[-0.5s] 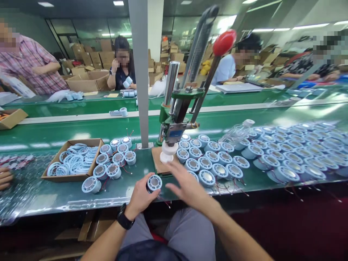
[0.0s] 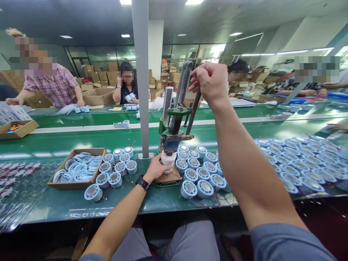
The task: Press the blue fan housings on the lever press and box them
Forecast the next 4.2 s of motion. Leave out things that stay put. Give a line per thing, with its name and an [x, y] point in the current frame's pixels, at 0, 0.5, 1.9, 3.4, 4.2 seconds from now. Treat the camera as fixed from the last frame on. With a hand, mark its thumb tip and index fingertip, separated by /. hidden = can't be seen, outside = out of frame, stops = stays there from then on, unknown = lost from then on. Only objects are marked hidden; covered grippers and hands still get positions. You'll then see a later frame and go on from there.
blue fan housing: [167, 168] [165, 169] [141, 170] stops
press lever with red knob: [198, 94] [200, 184] [199, 88] stops
blue fan housing: [131, 167] [131, 167] [131, 167] [148, 196] [154, 175]
light blue plastic ring: hidden hidden [94, 152] [148, 193] [154, 173]
left hand: [171, 166]/[169, 156] [139, 170]/[141, 161] [93, 153]/[96, 150] [148, 201]/[148, 180] [157, 181]/[155, 168]
right hand: [211, 60]/[193, 78] [216, 194]/[203, 186] [141, 175]/[138, 166] [150, 201]/[153, 184] [195, 94]/[199, 86]

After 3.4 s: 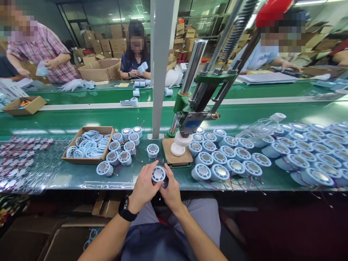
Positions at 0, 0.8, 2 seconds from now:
press lever with red knob: [257, 35] [257, 35] [255, 50]
blue fan housing: [158, 175] [166, 157] [181, 148]
light blue plastic ring: [158, 173] [166, 155] hidden
left hand: [159, 180]/[159, 162] [170, 163]/[167, 150] [188, 153]/[178, 133]
right hand: [160, 181]/[164, 165] [259, 37]/[261, 28] outside/[265, 1]

